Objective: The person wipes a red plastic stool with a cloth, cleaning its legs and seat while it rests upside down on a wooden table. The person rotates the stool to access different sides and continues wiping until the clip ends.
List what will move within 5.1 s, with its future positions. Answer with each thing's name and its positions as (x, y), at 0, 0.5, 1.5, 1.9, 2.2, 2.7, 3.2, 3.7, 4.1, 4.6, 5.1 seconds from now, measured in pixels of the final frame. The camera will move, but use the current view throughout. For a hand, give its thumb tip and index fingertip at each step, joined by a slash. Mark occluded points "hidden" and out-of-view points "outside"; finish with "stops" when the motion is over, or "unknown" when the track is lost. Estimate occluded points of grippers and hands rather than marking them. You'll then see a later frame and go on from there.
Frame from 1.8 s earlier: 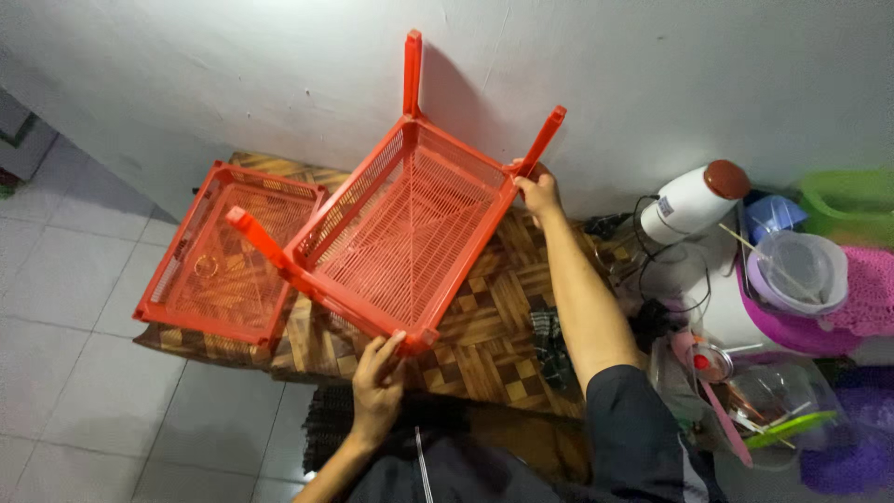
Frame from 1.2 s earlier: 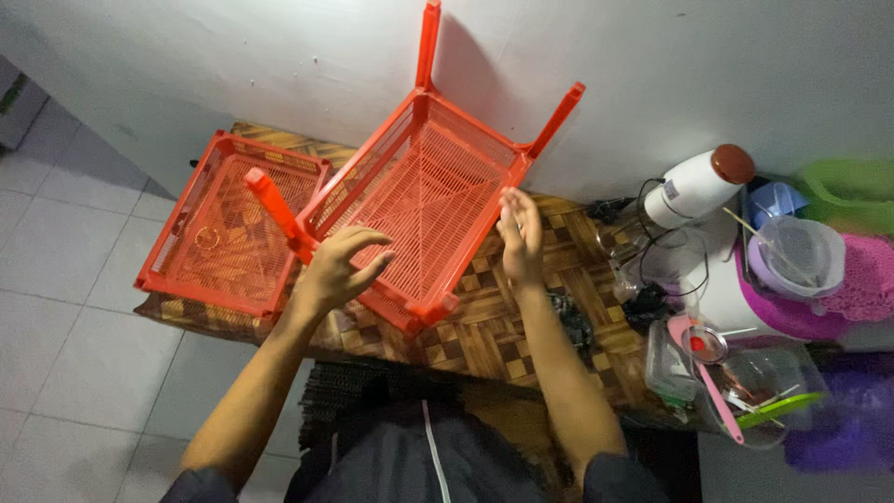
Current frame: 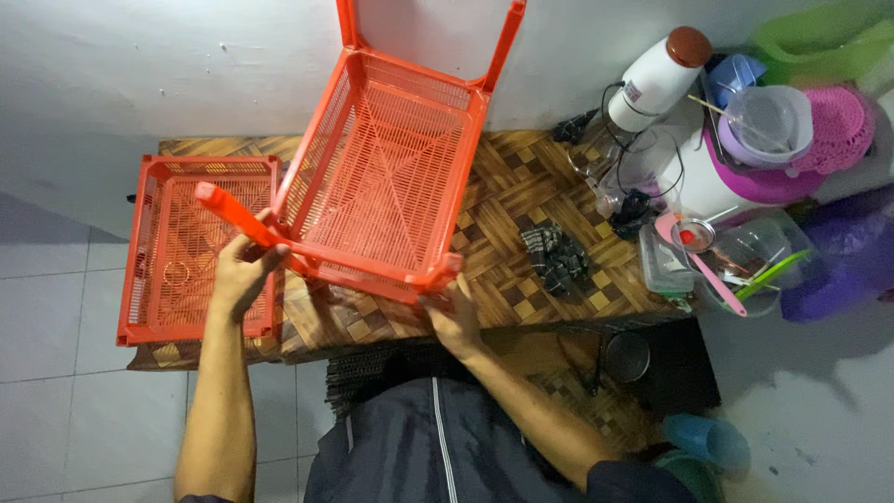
red plastic rack with four legs (stool): (384, 179) (418, 165) (423, 161) (426, 162) (430, 164) (428, 178) (432, 173) (430, 164) (428, 166) (432, 172) (420, 176)
left hand: (284, 250)/(271, 218) (357, 269)/(350, 247) (363, 264)/(353, 250) (366, 287)/(345, 271) (494, 272)/(501, 231) (512, 257)/(514, 240) (511, 255)/(513, 237) (514, 257)/(513, 240) (515, 258)/(514, 239) (396, 289)/(399, 287) (370, 275)/(353, 245)
right hand: (424, 301)/(429, 278) (498, 259)/(501, 232) (492, 255)/(510, 234) (489, 262)/(508, 240) (489, 262)/(495, 244) (488, 264)/(493, 245) (491, 266)/(497, 242) (494, 264)/(495, 246) (490, 259)/(494, 240) (470, 309)/(477, 306) (346, 262)/(346, 228)

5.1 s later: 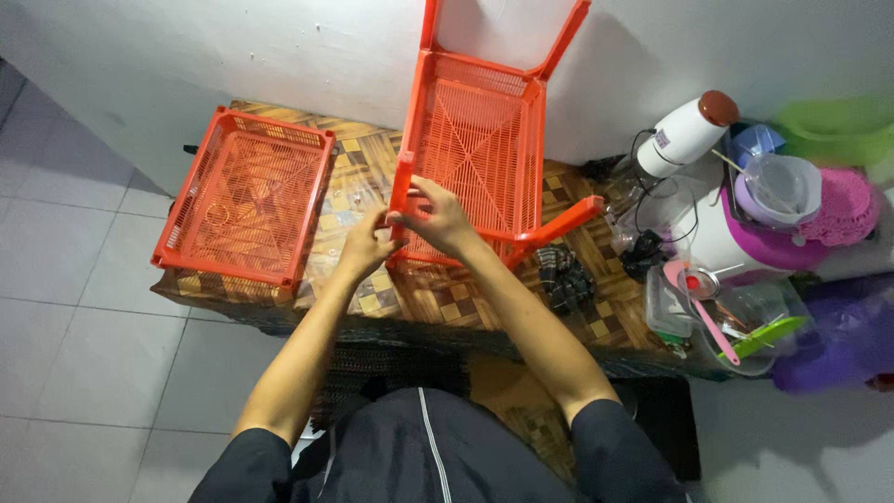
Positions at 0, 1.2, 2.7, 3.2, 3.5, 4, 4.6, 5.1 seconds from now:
red plastic rack with four legs (stool): (475, 154) (471, 154) (469, 168) (476, 173) (473, 168) (475, 150) (472, 172) (462, 136)
left hand: (403, 240)/(395, 209) (386, 237)/(390, 220) (397, 257)/(394, 242) (376, 102)/(374, 88) (406, 53)/(387, 21) (400, 35)/(398, 19) (353, 76)/(335, 65) (354, 132)/(326, 124)
right hand: (395, 212)/(401, 183) (386, 208)/(388, 198) (527, 263)/(553, 250) (514, 289)/(540, 276) (449, 261)/(487, 227) (403, 245)/(418, 218) (516, 265)/(517, 242) (596, 163)/(598, 146)

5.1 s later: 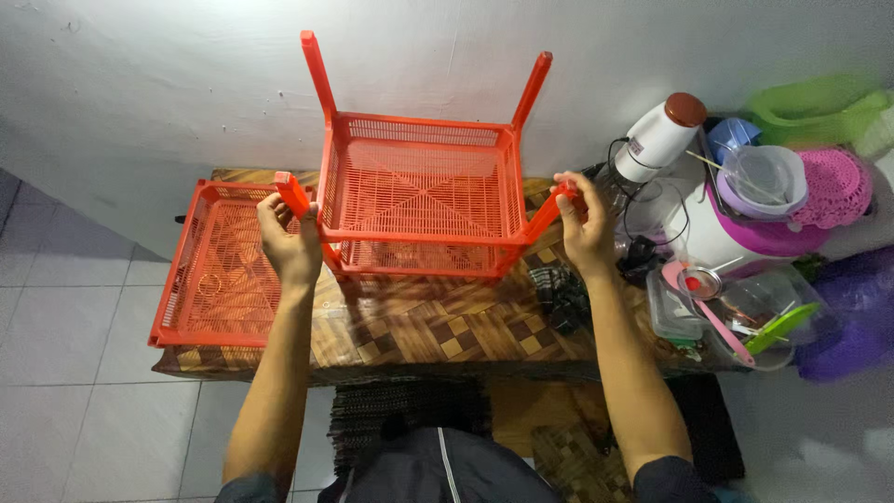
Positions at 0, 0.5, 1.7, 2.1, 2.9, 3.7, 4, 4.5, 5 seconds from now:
dark checkered cloth: (562, 296) (562, 296) (562, 296) (562, 296) (562, 277) (422, 147) (364, 183) (364, 155) (364, 156)
left hand: (316, 200)/(290, 195) (325, 215)/(316, 201) (332, 223)/(320, 206) (331, 230)/(322, 212) (331, 234)/(321, 211) (345, 242)/(331, 226) (343, 241)/(331, 237) stops
right hand: (560, 196)/(561, 177) (527, 217)/(531, 211) (524, 236)/(531, 219) (527, 238)/(535, 223) (540, 285)/(562, 259) (425, 172)/(423, 146) (377, 221)/(360, 198) (379, 170)/(360, 158) (380, 166)/(363, 150)

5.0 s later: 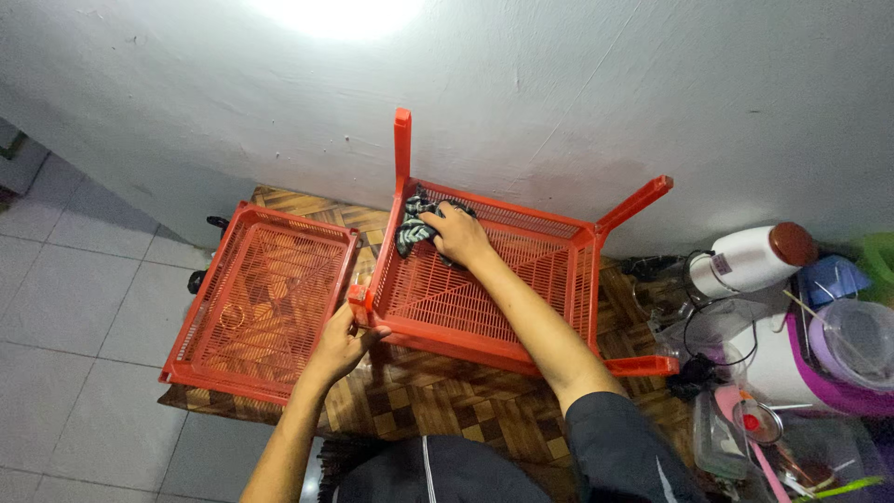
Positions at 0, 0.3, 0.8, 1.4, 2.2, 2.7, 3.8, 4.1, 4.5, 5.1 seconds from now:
dark checkered cloth: (422, 224) (422, 222) (404, 274) (426, 232) (472, 229) (544, 249) (422, 264) (399, 273) (401, 221) (385, 267)
right hand: (436, 235)/(422, 215) (437, 234)/(422, 215) (411, 317)/(403, 303) (421, 256)/(410, 240) (500, 241)/(489, 230) (565, 262)/(564, 262) (394, 292)/(388, 274) (402, 305)/(384, 280) (416, 238)/(397, 213) (395, 304)/(370, 283)

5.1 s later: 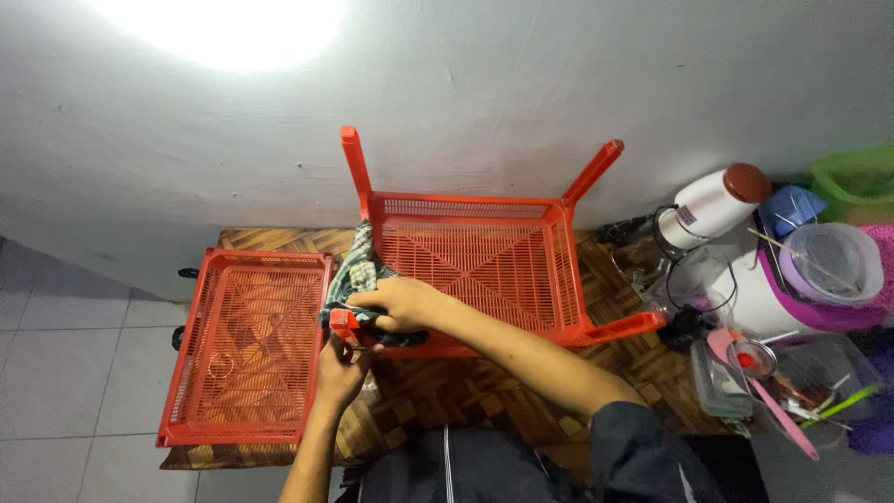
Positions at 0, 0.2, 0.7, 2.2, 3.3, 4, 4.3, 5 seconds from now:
dark checkered cloth: (360, 284) (362, 274) (376, 214) (393, 225) (440, 275) (503, 285) (402, 325) (511, 329)
left hand: (379, 346)/(363, 327) (380, 346)/(365, 340) (377, 345)/(364, 337) (383, 348)/(372, 341) (378, 346)/(364, 338) (379, 346)/(362, 330) (371, 346)/(353, 307) (378, 349)/(350, 308)
right hand: (378, 319)/(348, 303) (390, 284)/(357, 268) (391, 218)/(377, 187) (405, 218)/(398, 199) (449, 280)/(439, 250) (525, 312)/(508, 280) (412, 369)/(382, 337) (536, 359)/(514, 333)

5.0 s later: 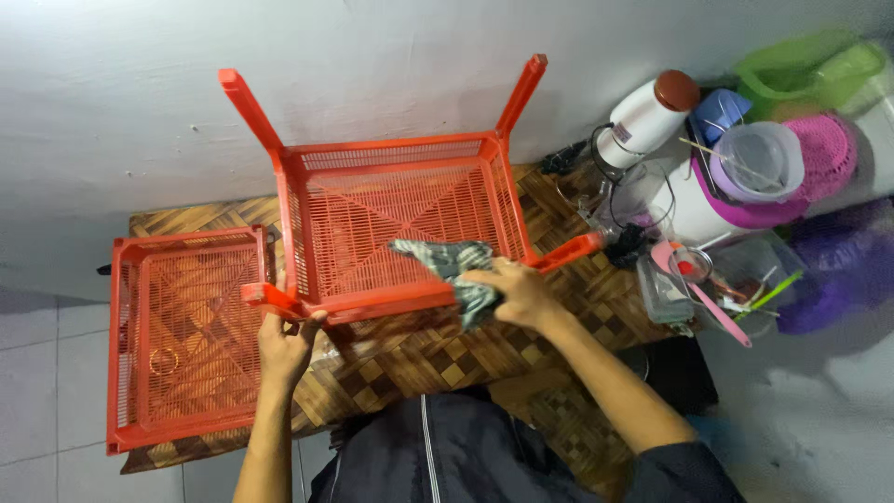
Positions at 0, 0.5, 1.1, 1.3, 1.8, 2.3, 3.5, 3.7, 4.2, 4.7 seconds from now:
red plastic rack with four legs (stool): (404, 224) (403, 215) (405, 221) (410, 219) (438, 246) (431, 232) (416, 226) (418, 231) stops
dark checkered cloth: (461, 274) (383, 279) (556, 302) (537, 296) (512, 389) (396, 381) (401, 368) (446, 339) (397, 360) (446, 324)
left hand: (323, 313)/(285, 275) (318, 306)/(281, 274) (297, 302)/(276, 285) (301, 298)/(285, 281) (291, 240)/(286, 223) (310, 140)/(305, 115) (318, 183)/(315, 162) (322, 321)/(362, 301) (327, 364)/(358, 333) (333, 358)/(368, 336)
right hand: (489, 299)/(464, 277) (427, 313)/(389, 289) (580, 326)/(571, 297) (586, 325)/(551, 287) (528, 400)/(524, 372) (416, 409)/(414, 392) (414, 384)/(409, 359) (447, 352)/(442, 321) (406, 365)/(392, 333) (448, 344)/(445, 299)

